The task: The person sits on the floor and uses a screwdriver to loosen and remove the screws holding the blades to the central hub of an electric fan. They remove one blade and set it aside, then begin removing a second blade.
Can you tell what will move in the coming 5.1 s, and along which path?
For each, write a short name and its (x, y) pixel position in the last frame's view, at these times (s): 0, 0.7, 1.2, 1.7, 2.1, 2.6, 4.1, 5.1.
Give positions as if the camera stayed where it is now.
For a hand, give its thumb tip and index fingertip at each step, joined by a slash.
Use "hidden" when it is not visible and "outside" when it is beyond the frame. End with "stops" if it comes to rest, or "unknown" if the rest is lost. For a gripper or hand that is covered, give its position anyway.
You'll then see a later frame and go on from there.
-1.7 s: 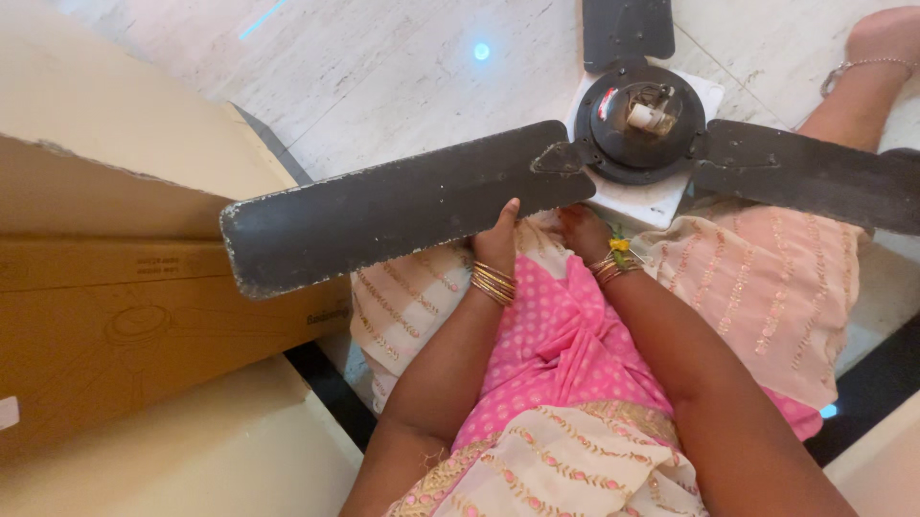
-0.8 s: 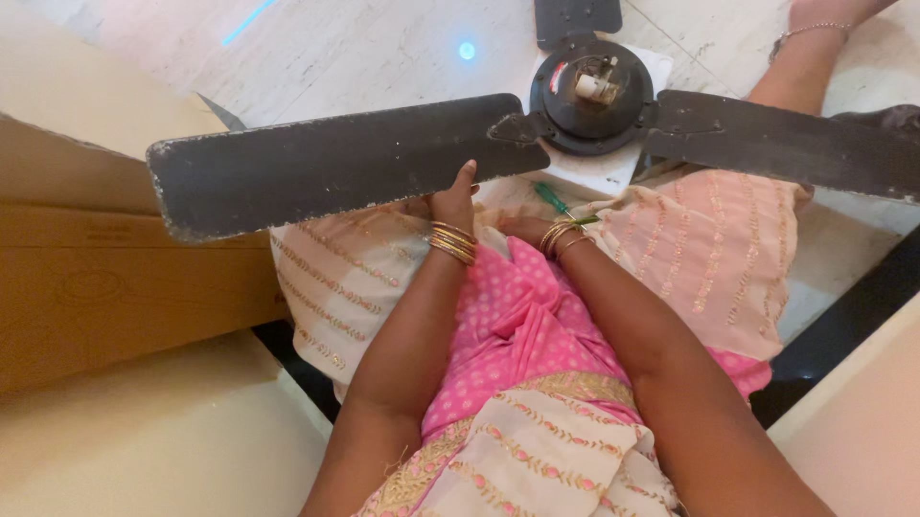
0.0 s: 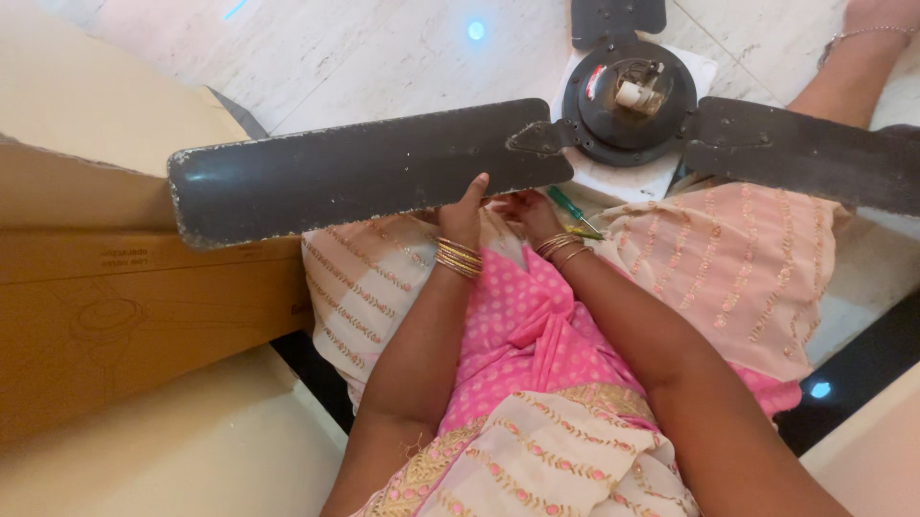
black fan blade with chipped edges: (368, 169) (372, 168) (389, 179) (398, 205) (657, 1) (754, 35) (688, 61) (644, 54)
left hand: (481, 176)/(476, 174) (489, 174)/(475, 166) (507, 173)/(506, 172) (532, 207)/(526, 195) (500, 182)/(463, 139) (478, 220)/(454, 196) (519, 218)/(493, 214) (567, 233)/(536, 238)
right hand: (508, 202)/(501, 196) (548, 208)/(550, 200) (610, 173)/(610, 167) (589, 172)/(560, 190) (757, 120)/(725, 150) (831, 145)/(777, 163) (799, 145)/(755, 150) (777, 135)/(740, 135)

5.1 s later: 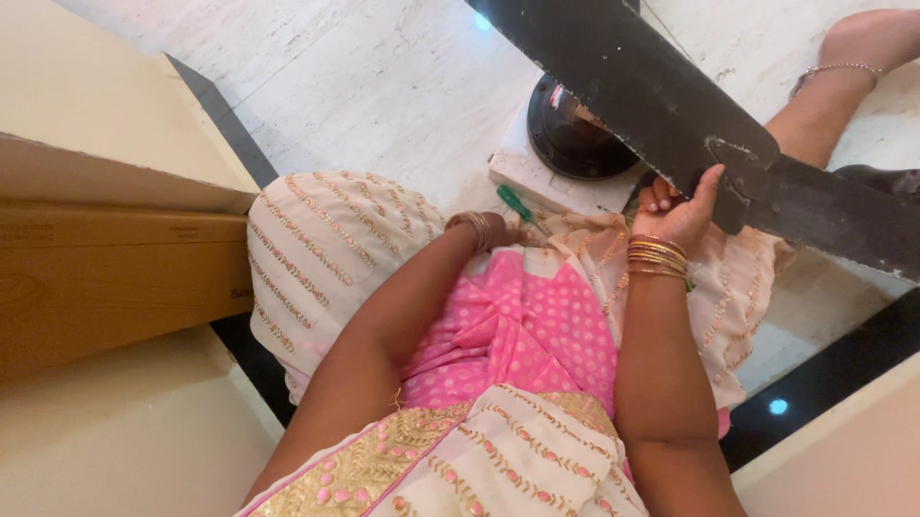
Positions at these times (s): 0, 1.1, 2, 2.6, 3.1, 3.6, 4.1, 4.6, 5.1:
black fan blade with chipped edges: (618, 72) (609, 78) (782, 96) (746, 182) (706, 208) stops
left hand: (530, 241)/(499, 244) (556, 288)/(548, 282) (557, 320)/(555, 309) (562, 316)/(557, 305) (562, 298)/(557, 294) (525, 311)/(521, 283) outside outside (227, 193)/(145, 155)
right hand: (728, 168)/(696, 165) (726, 161)/(693, 163) (825, 214)/(770, 216) (789, 273)/(752, 263) (688, 242)/(671, 230) (536, 252)/(521, 243) (500, 269)/(496, 265) (499, 264)/(501, 263) (511, 294)/(504, 289)

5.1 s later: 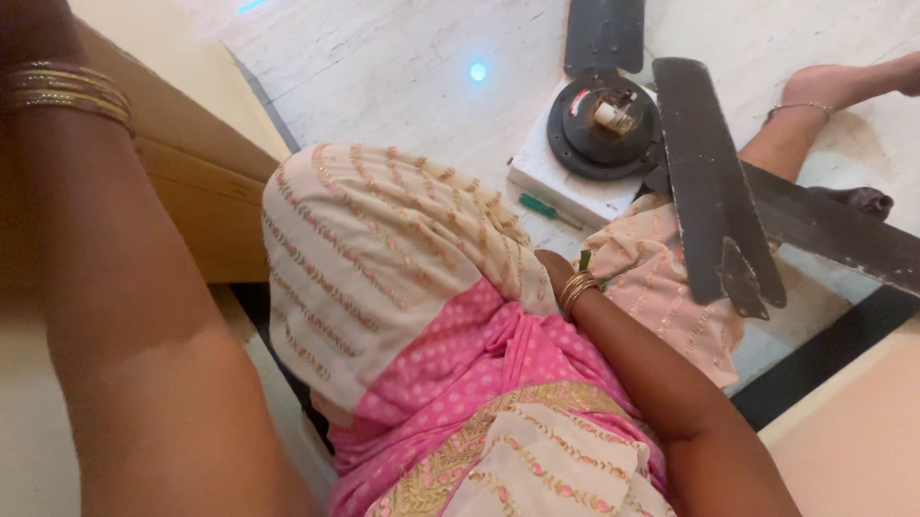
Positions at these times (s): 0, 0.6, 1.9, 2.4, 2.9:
black fan blade with chipped edges: (710, 180) (710, 180) (710, 180) (712, 155) (707, 154)
left hand: (295, 113)/(237, 56) (230, 82)/(165, 13) (531, 258)/(525, 225) (537, 250)/(523, 248) (535, 209)/(534, 202)
right hand: (517, 276)/(509, 273) (507, 275)/(487, 262) (550, 210)/(536, 210) (771, 226)/(772, 212) (763, 245)/(746, 254)

